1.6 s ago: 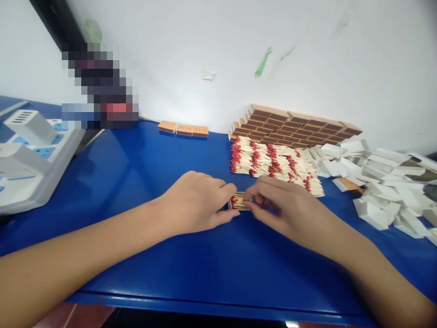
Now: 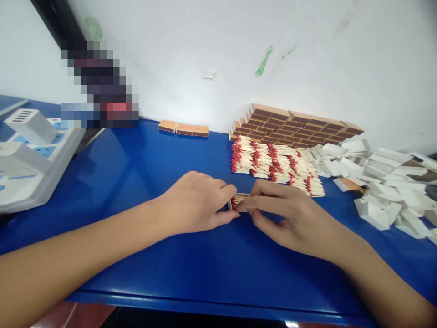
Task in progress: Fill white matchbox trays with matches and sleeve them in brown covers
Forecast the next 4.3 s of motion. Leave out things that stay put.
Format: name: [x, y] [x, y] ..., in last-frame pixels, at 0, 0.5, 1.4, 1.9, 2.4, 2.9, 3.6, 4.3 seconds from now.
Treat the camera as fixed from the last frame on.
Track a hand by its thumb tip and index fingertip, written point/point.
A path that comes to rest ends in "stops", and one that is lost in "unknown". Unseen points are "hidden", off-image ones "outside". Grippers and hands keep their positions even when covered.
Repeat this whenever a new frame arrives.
red-tipped match: hidden hidden [281, 187] [283, 191] [285, 188] [274, 190] [240, 199] hidden
right hand: [255, 208]/[236, 213] [255, 205]/[233, 206] [281, 180]/[284, 182] [283, 189]/[287, 189] [283, 188]/[288, 192] [278, 190]/[283, 196] [250, 200]/[248, 203] [281, 178]/[283, 182]

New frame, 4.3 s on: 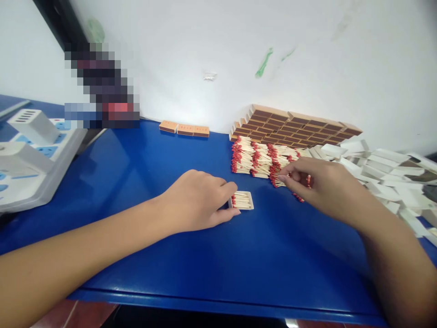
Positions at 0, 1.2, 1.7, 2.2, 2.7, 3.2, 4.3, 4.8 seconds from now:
white matchbox tray: [242, 200] [242, 200] [242, 200] [241, 201] [242, 199] [238, 193] [240, 195] [237, 191]
red-tipped match: hidden hidden hidden hidden [281, 187] [281, 186] [268, 228] [268, 228]
left hand: [236, 208]/[224, 197] [235, 209]/[223, 197] [234, 208]/[223, 197] [235, 208]/[223, 196] [233, 205]/[225, 193] [234, 203]/[223, 191] [234, 205]/[224, 192] [230, 199]/[221, 188]
right hand: [282, 178]/[283, 182] [280, 184]/[285, 189] [286, 185]/[288, 190] [284, 186]/[287, 191] [279, 178]/[281, 183] [278, 179]/[280, 183] [251, 208]/[248, 214] [246, 213]/[250, 215]

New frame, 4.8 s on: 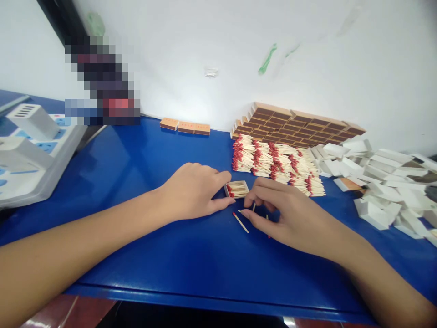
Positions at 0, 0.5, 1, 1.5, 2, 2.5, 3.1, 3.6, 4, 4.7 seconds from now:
red-tipped match: [240, 222] [240, 222] [240, 222] [240, 222] [240, 222] [240, 222] [240, 201] hidden hidden hidden
red-tipped match: [243, 212] [253, 186] [239, 184] hidden hidden hidden hidden hidden hidden hidden
red-tipped match: [254, 208] [254, 208] [254, 208] [252, 211] [244, 196] [239, 189] hidden hidden hidden hidden
red-tipped match: [268, 226] [268, 226] [268, 226] [268, 226] [268, 226] [268, 226] [268, 226] [268, 226] [261, 220] [248, 185]
right hand: [246, 211]/[250, 213] [252, 187]/[250, 187] [246, 178]/[247, 180] [252, 197]/[252, 199] [254, 194]/[254, 199] [249, 186]/[247, 190] [250, 199]/[249, 205] [262, 198]/[260, 200] [263, 216]/[270, 219] [248, 186]/[249, 189]

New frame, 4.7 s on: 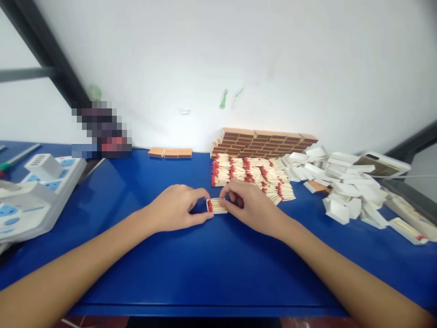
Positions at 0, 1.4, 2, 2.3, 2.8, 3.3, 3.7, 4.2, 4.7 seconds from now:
white matchbox tray: [217, 206] [219, 209] [219, 209] [218, 207] [214, 199] [213, 192] [213, 187] stops
brown matchbox cover: hidden hidden hidden hidden [308, 134] [277, 159] [238, 189] [237, 189] [240, 179]
left hand: [210, 215]/[208, 206] [212, 219]/[210, 207] [211, 219]/[208, 210] [211, 216]/[208, 205] [208, 208]/[205, 196] [206, 201]/[203, 190] [206, 197]/[204, 186] stops
right hand: [224, 200]/[224, 203] [221, 203]/[220, 201] [218, 204]/[219, 203] [255, 168]/[257, 173] [305, 133]/[317, 140] unknown

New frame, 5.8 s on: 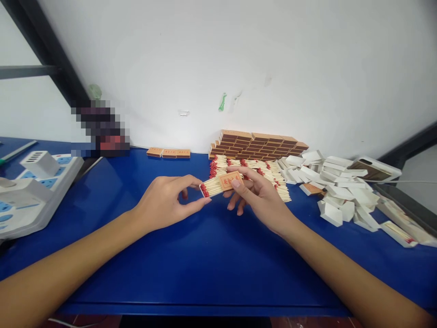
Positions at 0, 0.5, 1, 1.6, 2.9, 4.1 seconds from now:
brown matchbox cover: [231, 180] [232, 183] [215, 204] [159, 150] [153, 148] hidden
left hand: [208, 201]/[202, 189] [212, 203]/[208, 189] [217, 220]/[215, 187] [163, 154]/[157, 148] [160, 151]/[152, 139] [188, 163]/[189, 161]
right hand: [232, 180]/[226, 170] [230, 186]/[223, 168] [222, 204]/[206, 183] [226, 196]/[219, 180] [223, 201]/[217, 192] [233, 189]/[239, 200]

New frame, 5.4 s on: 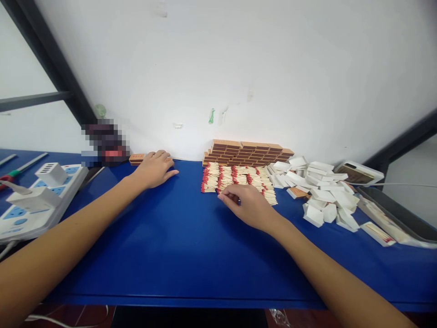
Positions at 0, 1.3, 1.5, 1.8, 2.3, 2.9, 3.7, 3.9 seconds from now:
brown matchbox with protruding tray: [137, 159] [138, 161] [139, 161] [138, 166] [133, 169] [131, 169] [128, 172] [127, 172]
closed brown matchbox: hidden hidden [153, 161] [152, 167] [149, 171] [149, 171] [145, 170] [144, 170]

